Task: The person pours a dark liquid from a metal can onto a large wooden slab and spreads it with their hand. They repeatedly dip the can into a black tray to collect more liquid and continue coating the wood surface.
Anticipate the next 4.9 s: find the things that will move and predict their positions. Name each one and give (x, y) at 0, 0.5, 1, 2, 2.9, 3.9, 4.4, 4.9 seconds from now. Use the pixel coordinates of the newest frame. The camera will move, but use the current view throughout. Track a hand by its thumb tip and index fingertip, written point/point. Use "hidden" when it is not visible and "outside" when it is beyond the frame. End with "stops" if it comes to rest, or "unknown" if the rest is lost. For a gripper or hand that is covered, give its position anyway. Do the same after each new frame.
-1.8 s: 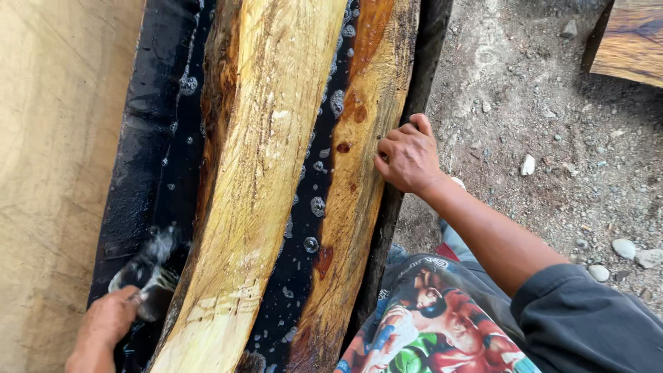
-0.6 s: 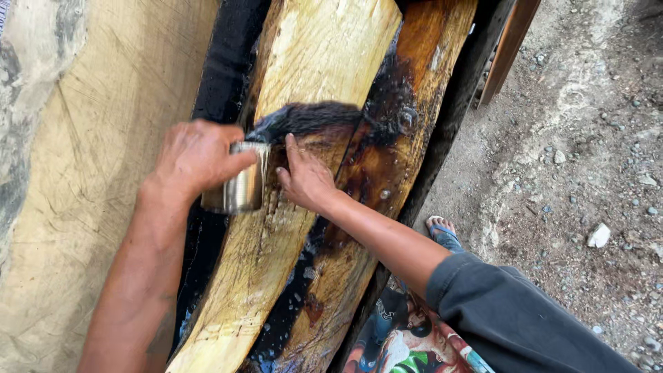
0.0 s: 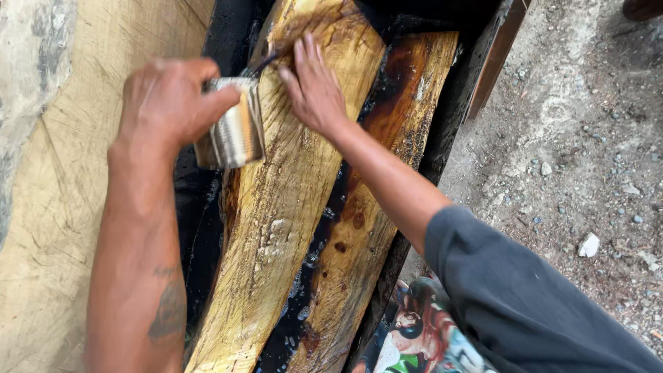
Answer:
ribbed metal can with handle: (230, 124) (216, 314) (122, 357) (175, 296) (221, 129) (236, 153) (253, 161) (218, 219)
left hand: (227, 96)/(214, 94) (204, 305)/(190, 309) (125, 362)/(112, 372) (175, 304)/(175, 297) (226, 101)/(209, 95) (246, 139)/(230, 132) (265, 133)/(250, 123) (226, 210)/(210, 210)
right hand: (279, 64)/(301, 30) (278, 118)/(309, 92) (331, 280)/(332, 264) (351, 280)/(368, 280) (339, 299)/(351, 288) (290, 36)/(324, 4) (271, 106)/(292, 60) (259, 176)/(279, 137)

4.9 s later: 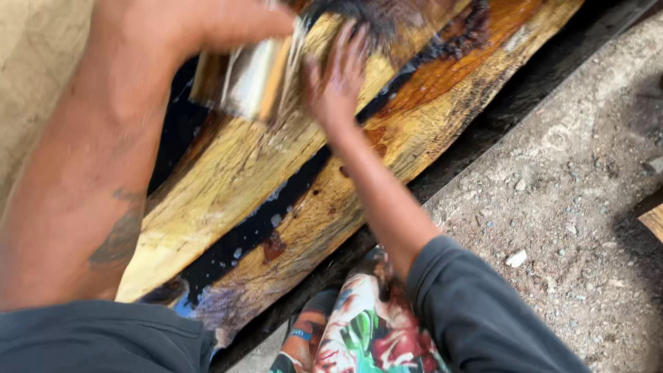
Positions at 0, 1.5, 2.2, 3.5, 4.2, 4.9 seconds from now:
ribbed metal can with handle: (247, 68) (47, 166) hidden (261, 60) (310, 41) (128, 149)
left hand: (264, 60)/(237, 52) (208, 334)/(207, 340) (201, 347)/(205, 352) (259, 112)/(236, 134) (317, 113)/(276, 103) (166, 208)/(146, 223)
right hand: (300, 47)/(351, 8) (71, 165)/(67, 156) (134, 196)/(140, 187) (258, 49)/(254, 18) (301, 43)/(303, 14) (112, 167)/(101, 138)

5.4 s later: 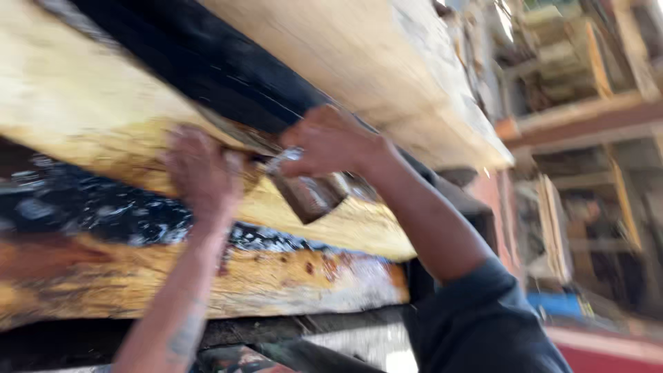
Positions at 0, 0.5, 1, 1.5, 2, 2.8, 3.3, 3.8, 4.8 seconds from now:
ribbed metal can with handle: (308, 186) (323, 188) (183, 29) hidden hidden (297, 179) (238, 129) (196, 52) (136, 9)
left hand: (235, 156)/(197, 125) (86, 46)/outside outside outside outside outside outside outside outside
right hand: (289, 170)/(305, 156) (323, 177)/(331, 164) (201, 42)/(204, 33) (89, 51)/(88, 39) (204, 61)/(201, 42) (300, 175)/(310, 155) (226, 109)/(236, 80) (163, 30)/(191, 9) (134, 58)/(134, 53)

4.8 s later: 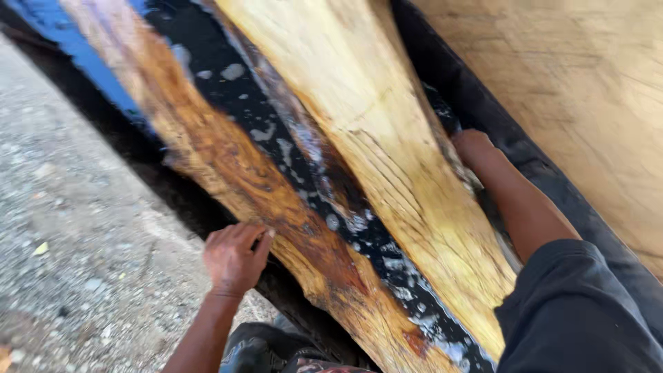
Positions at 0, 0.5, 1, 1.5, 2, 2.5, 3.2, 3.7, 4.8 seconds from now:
ribbed metal can with handle: (479, 138) (464, 117) (532, 184) (510, 171) (494, 181) (471, 201) (475, 185) hidden hidden
left hand: (272, 231)/(263, 232) (272, 222)/(268, 225) (275, 222)/(268, 223) (292, 229)/(286, 231) (296, 237)/(292, 236) (303, 241)/(297, 240) (295, 243)/(294, 239) (280, 233)/(275, 230) (207, 180)/(197, 183)
right hand: (444, 155)/(444, 149) (467, 120)/(473, 119) (558, 172)/(581, 166) (523, 162)/(549, 147) (497, 165)/(527, 148) (479, 169)/(509, 187) (512, 150)/(504, 168) unknown

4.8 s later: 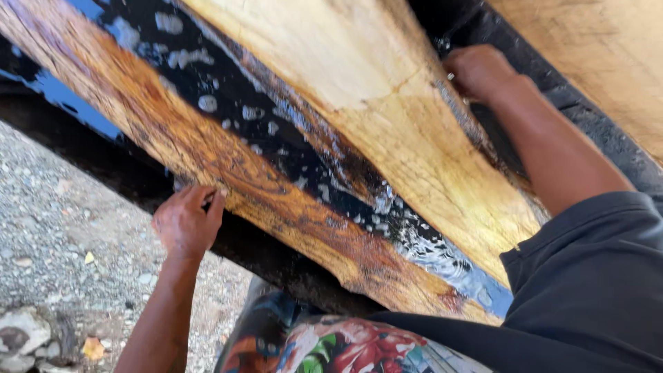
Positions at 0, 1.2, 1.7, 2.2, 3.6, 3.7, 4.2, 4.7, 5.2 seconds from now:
ribbed metal can with handle: hidden (558, 203) (540, 136) (523, 44) (510, 67) (504, 67) (448, 85) (587, 56) (541, 89)
left hand: (221, 190)/(212, 195) (248, 187)/(239, 188) (247, 185)/(242, 181) (250, 186)/(241, 183) (258, 184)/(252, 180) (259, 184)/(253, 180) (255, 182)/(250, 180) (247, 183)/(241, 180) (232, 190)/(223, 191)
right hand: (448, 80)/(442, 71) (583, 199)/(628, 204) (557, 118)/(614, 114) (535, 1)/outside (504, 25)/(557, 25) (502, 24)/(549, 26) (455, 20)/(481, 36) outside/(628, 9) (536, 94)/(543, 75)

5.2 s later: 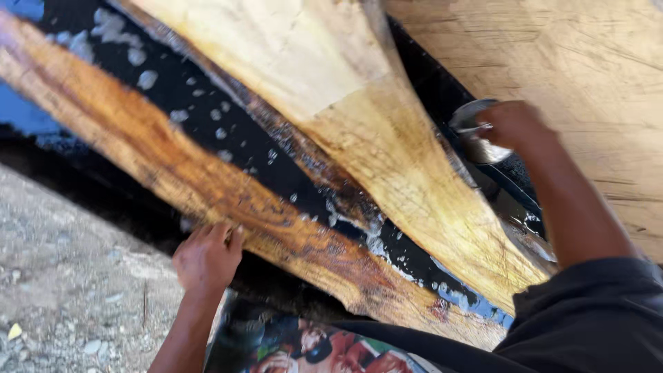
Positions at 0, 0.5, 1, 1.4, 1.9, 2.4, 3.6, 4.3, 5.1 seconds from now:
ribbed metal can with handle: (480, 132) (469, 98) (455, 54) (530, 95) (471, 100) (459, 79) (458, 150) (457, 258) (427, 314)
left hand: (238, 227)/(227, 229) (231, 233)/(221, 235) (243, 222)/(227, 225) (224, 210)/(213, 215) (148, 179)/(139, 182) (143, 183)/(134, 184) (146, 188)/(140, 188) (221, 142)/(184, 96) (390, 204)/(405, 179)
right hand: (477, 135)/(479, 121) (398, 108)/(403, 108) (474, 71)/(482, 69) (530, 86)/(550, 86) (481, 73)/(511, 81) (462, 47)/(503, 59) (463, 106)/(487, 127) (483, 256)/(491, 275) (454, 330)/(452, 342)

